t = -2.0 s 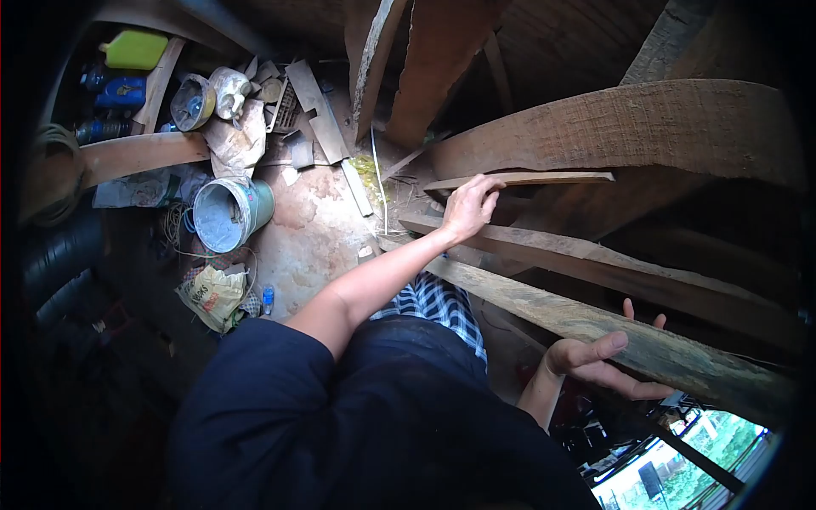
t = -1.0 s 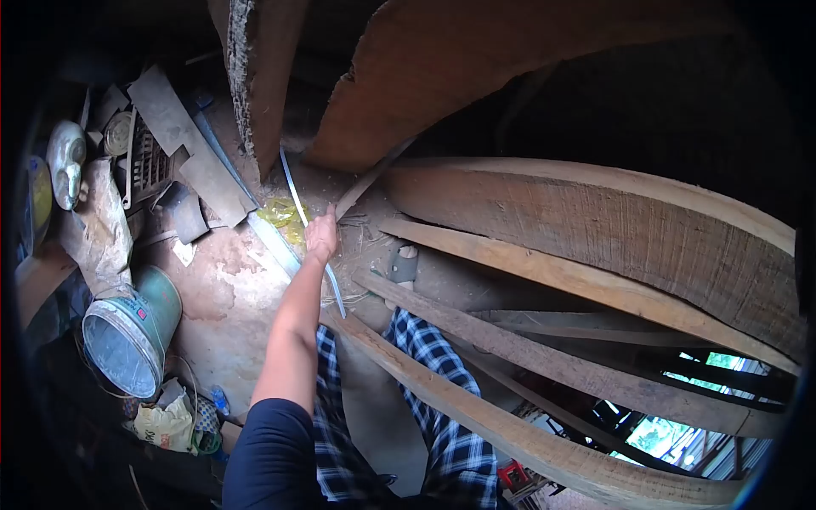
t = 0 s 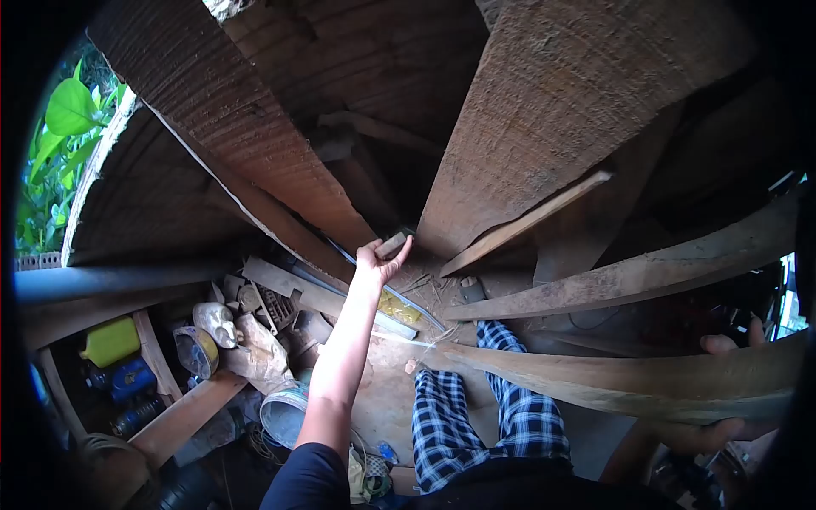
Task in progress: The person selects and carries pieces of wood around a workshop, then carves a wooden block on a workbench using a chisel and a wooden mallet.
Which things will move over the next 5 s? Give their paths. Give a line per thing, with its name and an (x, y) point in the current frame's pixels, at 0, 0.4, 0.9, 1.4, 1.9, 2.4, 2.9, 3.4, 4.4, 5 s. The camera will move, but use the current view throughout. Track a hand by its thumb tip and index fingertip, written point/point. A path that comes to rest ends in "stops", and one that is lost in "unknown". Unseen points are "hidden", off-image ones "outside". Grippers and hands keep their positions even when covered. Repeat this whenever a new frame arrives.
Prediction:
long pale weathered plank: (625, 382) (673, 399) (680, 366) (706, 357) stops
long brown wooden beam: (631, 278) (672, 270) (646, 271) (626, 272) (626, 272) (626, 272) (626, 272) (626, 272) hidden hidden
short flat wood offcut: (391, 244) (392, 223) (392, 223) (392, 223) hidden hidden hidden hidden hidden hidden
left hand: (380, 241)/(400, 239) (379, 263)/(387, 259) (370, 409)/(372, 397) (344, 449)/(344, 439) (607, 480)/(601, 468) (627, 406)/(626, 398) (614, 390)/(612, 386) (687, 333)/(686, 322) (711, 333)/(708, 325) (700, 319)/(696, 315)

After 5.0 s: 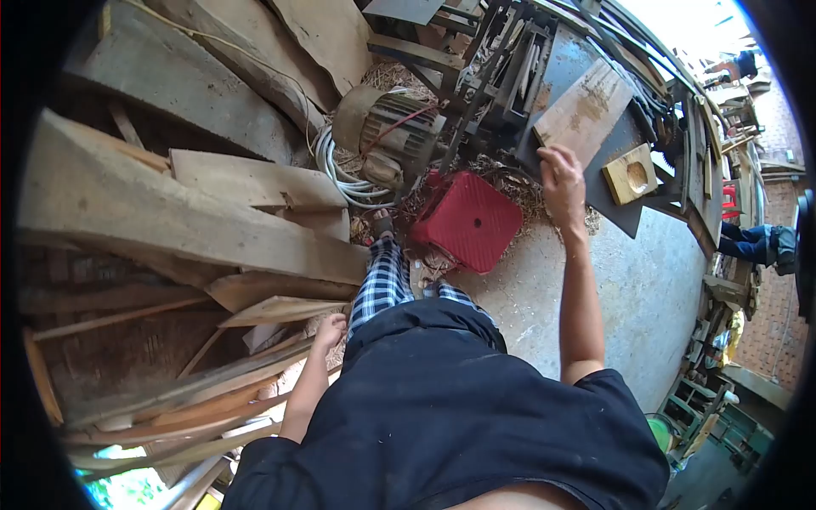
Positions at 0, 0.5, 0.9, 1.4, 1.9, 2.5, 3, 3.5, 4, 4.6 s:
left hand: (344, 322)/(345, 316) (314, 208)/(317, 207) (329, 186)/(333, 187) (320, 179)/(324, 180) (320, 182)/(324, 182) (317, 205)/(321, 205) (358, 207)/(362, 205) (480, 254)/(482, 246) (626, 249)/(630, 242) (705, 221)/(710, 211)
right hand: (546, 161)/(544, 151) (536, 98)/(560, 85) (541, 95)/(564, 86) unknown

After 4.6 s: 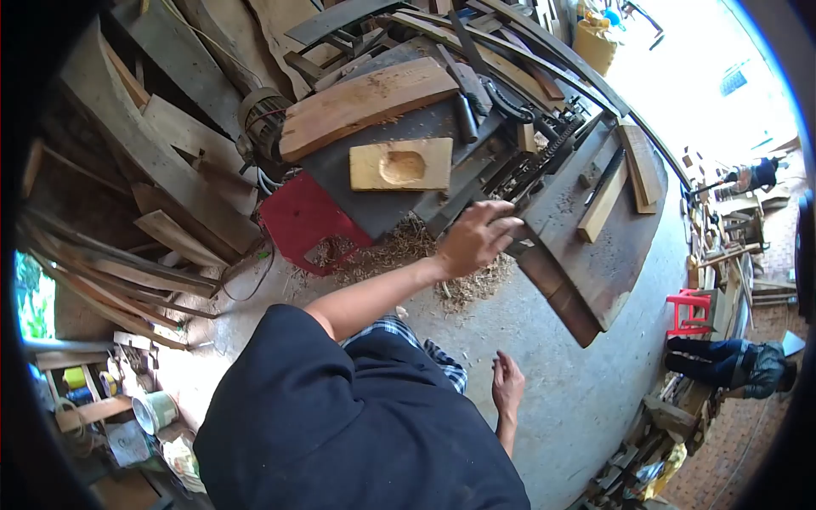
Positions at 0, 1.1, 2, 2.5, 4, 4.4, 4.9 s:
left hand: (506, 236)/(516, 217) (591, 263)/(587, 246) (689, 165)/(684, 159) (674, 104)/(669, 101) (632, 32)/(633, 34) (632, 38)/(631, 39) (623, 21)/(622, 22)
right hand: (498, 362)/(499, 353) (669, 298)/(665, 292) (699, 203)/(695, 201) (686, 140)/(682, 139) (671, 88)/(669, 89) (665, 64)/(663, 65) (662, 56)/(661, 57)

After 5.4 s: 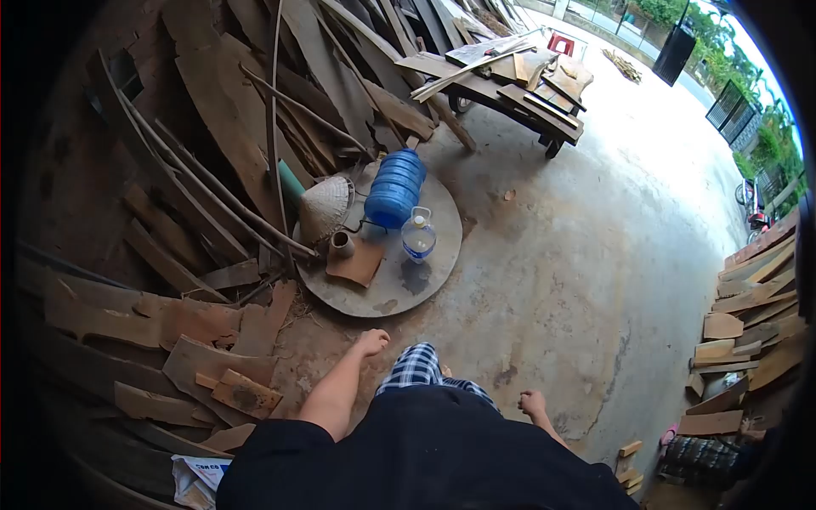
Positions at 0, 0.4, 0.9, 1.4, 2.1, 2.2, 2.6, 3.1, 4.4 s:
dark wooden club mallet: (562, 93) (562, 93) (562, 93) (561, 90) (541, 70) (533, 74) (570, 179) (566, 262) (388, 380)
left hand: (386, 345)/(390, 342) (383, 284)/(386, 286) (487, 122)/(486, 123) (504, 138)/(503, 141) (548, 85)/(541, 92) (548, 78)/(538, 85) (552, 178)/(556, 182) (557, 251)/(559, 254) outside
right hand: (519, 407)/(516, 404) (534, 221)/(531, 222) (581, 161)/(581, 160) (581, 112)/(582, 106) (566, 93)/(566, 97) (565, 96)/(564, 100) (600, 171)/(581, 181) (574, 232)/(574, 250) (382, 397)/(387, 387)

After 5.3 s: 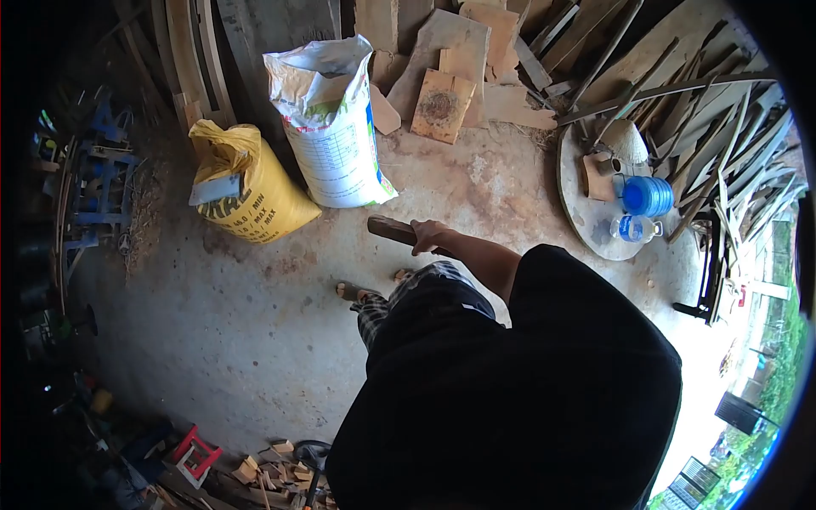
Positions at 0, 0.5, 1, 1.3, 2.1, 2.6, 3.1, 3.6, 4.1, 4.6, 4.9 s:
dark wooden club mallet: (405, 235) (375, 269) (230, 250) (178, 243) (208, 281) (287, 310) (315, 332) (302, 295) (194, 291) (148, 321) (149, 330)
left hand: (353, 383)/(348, 374) (247, 364)/(247, 359) (181, 346)/(182, 343) (167, 346)/(169, 344) (127, 284)/(130, 283) (174, 276)/(178, 274) (186, 281)/(190, 277) (183, 314)/(185, 312) (173, 288)/(187, 290) (141, 303)/(153, 305) (147, 308)/(157, 318)
right hand: (415, 256)/(418, 232) (370, 286)/(380, 272) (235, 256)/(235, 244) (182, 251)/(181, 238) (204, 298)/(213, 284) (277, 318)/(292, 301) (307, 350)/(321, 343) (292, 305)/(304, 290) (190, 301)/(195, 283) (142, 336)/(146, 318) (141, 346)/(148, 329)

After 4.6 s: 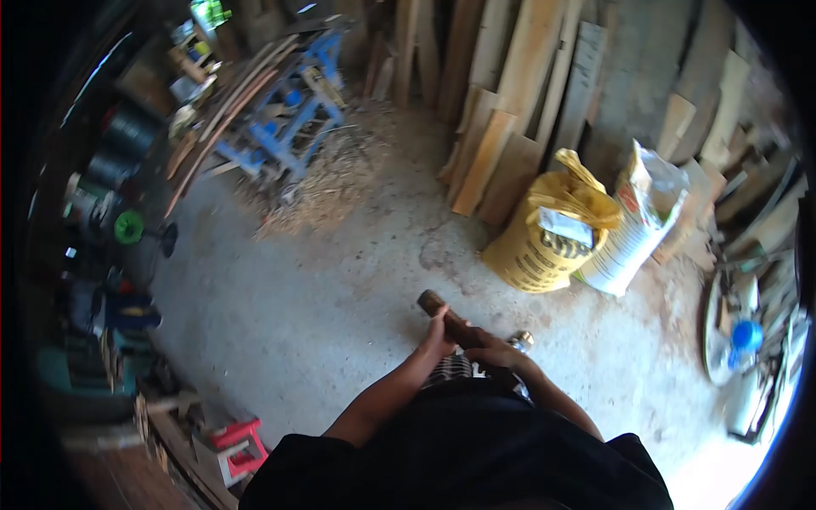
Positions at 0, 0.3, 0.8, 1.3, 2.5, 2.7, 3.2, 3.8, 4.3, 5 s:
dark wooden club mallet: (459, 331) (437, 342) (467, 368) (374, 387) (133, 357) (138, 356) (108, 333) (93, 320) (88, 347) (96, 408)
left hand: (444, 302)/(457, 311) (432, 310)/(443, 328) (485, 357)/(478, 357) (381, 399)/(382, 385) unknown
right hand: (466, 353)/(467, 328) (437, 364)/(448, 342) (431, 409)/(451, 399) (345, 409)/(372, 401) (107, 337)/(113, 349) (115, 347)/(122, 357) (98, 332)/(98, 345) (85, 324)/(84, 332) (81, 349)/(79, 355) (89, 405)/(95, 417)

